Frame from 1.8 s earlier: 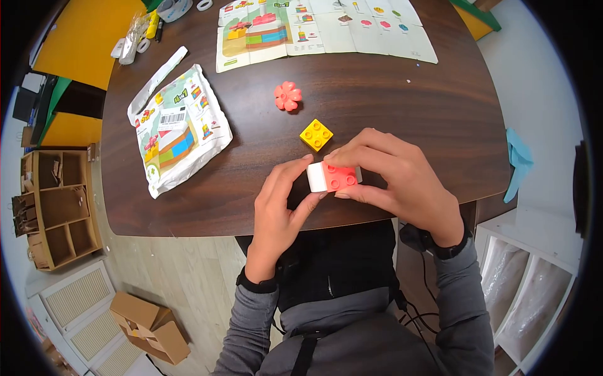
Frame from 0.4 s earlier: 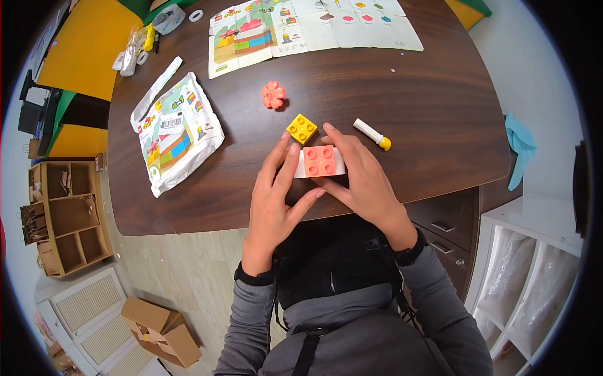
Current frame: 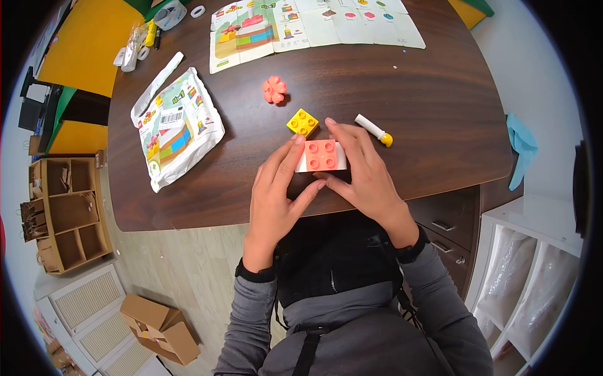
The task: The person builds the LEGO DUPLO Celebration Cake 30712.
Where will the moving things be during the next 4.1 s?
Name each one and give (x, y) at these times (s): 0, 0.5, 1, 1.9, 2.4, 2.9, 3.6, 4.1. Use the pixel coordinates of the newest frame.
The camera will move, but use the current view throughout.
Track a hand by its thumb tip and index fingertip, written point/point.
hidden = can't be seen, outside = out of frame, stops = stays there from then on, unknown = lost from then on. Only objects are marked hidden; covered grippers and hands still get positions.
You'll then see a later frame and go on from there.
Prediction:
DUPLO cake stack with coral top brick: (321, 156) (322, 155) (324, 154) (323, 148) (312, 163) (304, 140) (318, 118) (316, 97)
white toy candle with yellow flame: (374, 130) (374, 130) (374, 130) (374, 130) (374, 130) (374, 130) (374, 130) (360, 123)
left hand: (321, 181)/(302, 135) (311, 172)/(294, 138) (314, 181)/(297, 162) (320, 189)/(297, 191) (312, 180)/(286, 187) (324, 192)/(292, 195) (305, 173)/(278, 160) (303, 168)/(287, 176)
right hand: (324, 176)/(328, 121) (326, 178)/(339, 124) (372, 131)/(378, 113) (379, 152)/(361, 132) (390, 145)/(376, 125) (357, 157)/(351, 119) (356, 152)/(354, 115) (360, 141)/(363, 118)

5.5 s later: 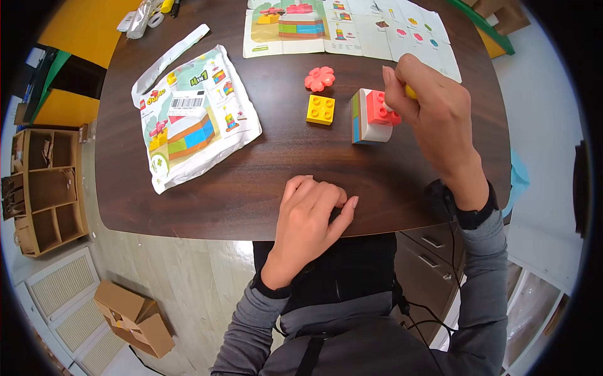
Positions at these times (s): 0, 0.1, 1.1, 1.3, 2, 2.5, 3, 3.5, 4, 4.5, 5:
DUPLO cake stack with coral top brick: (374, 116) (374, 116) (326, 176) (321, 183) (325, 178) (319, 168) (290, 99) stops
white toy candle with yellow flame: (410, 92) (407, 92) hidden hidden hidden (270, 83) stops
coral flower piece: (319, 79) (319, 79) (319, 79) (319, 79) (319, 79) (319, 79) (369, 76) (388, 100) (394, 86) (372, 98) (365, 97)
yellow square brick: (320, 110) (320, 110) (320, 110) (320, 110) (320, 110) (320, 110) (320, 110) (342, 100) (361, 93) (373, 116) hidden
left hand: (351, 196)/(338, 202) (351, 197)/(339, 203) (349, 194)/(317, 165) (341, 193)/(318, 168) (341, 196)/(317, 175) (325, 181)/(291, 143) (332, 212)/(307, 157) (394, 118)/(408, 67) (373, 101)/(365, 52) (374, 114)/(368, 50) (375, 113)/(364, 60)
right hand: (385, 71)/(403, 78) (383, 72)/(401, 80) (342, 136)/(364, 167) (327, 156)/(354, 186) (318, 190)/(340, 181) (327, 129)/(309, 87) (375, 116)/(366, 84) (390, 111)/(395, 85) (397, 88)/(392, 65) (382, 103)/(381, 87) (385, 110)/(388, 99)

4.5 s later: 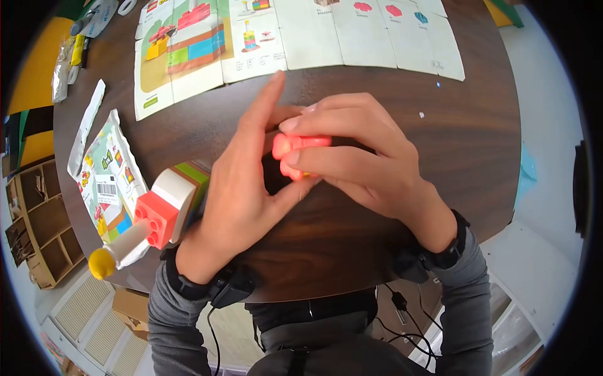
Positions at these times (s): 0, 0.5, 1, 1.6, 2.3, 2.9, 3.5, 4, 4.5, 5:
coral flower piece: (300, 153) (304, 160) (306, 159) (311, 158) (291, 134) (298, 140) (310, 151) (310, 156) (298, 160) (297, 153)
yellow square brick: (307, 175) hidden hidden (307, 131) (288, 116) (304, 107) (312, 121) (308, 130) hidden hidden
left hand: (309, 173)/(280, 72) (310, 171)/(282, 86) (309, 173)/(291, 106) (299, 163)/(282, 105) (289, 153)/(266, 96) (305, 168)/(288, 109) (308, 168)/(297, 103) (311, 176)/(285, 107) (307, 157)/(292, 118) (278, 256)/(254, 272)
right hand: (310, 169)/(298, 156) (310, 190)/(316, 171) (318, 183)/(324, 167) (327, 186)/(325, 163) (337, 150)/(334, 123) (322, 180)/(330, 99) (334, 156)/(327, 110) (324, 179)/(319, 118) (312, 181)/(303, 117) (317, 181)/(302, 129)

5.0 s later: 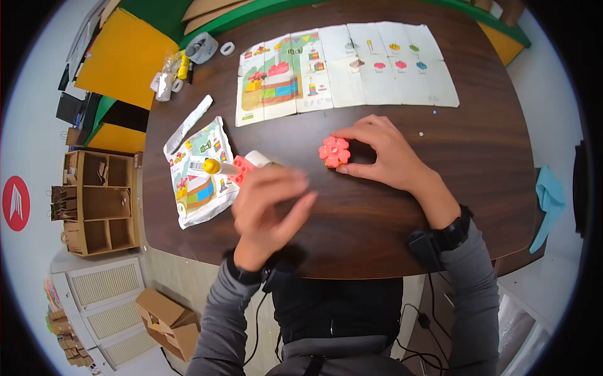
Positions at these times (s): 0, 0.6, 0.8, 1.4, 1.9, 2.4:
left hand: (313, 190)/(298, 178) (248, 299)/(238, 293) (270, 309)/(265, 295) (284, 311)/(290, 307) (266, 316)/(276, 316) (254, 323)/(263, 323)
right hand: (345, 168)/(337, 135) (341, 169)/(336, 134) (336, 169)/(335, 134) (333, 167)/(338, 133) (331, 163)/(339, 136) (336, 157)/(340, 132)

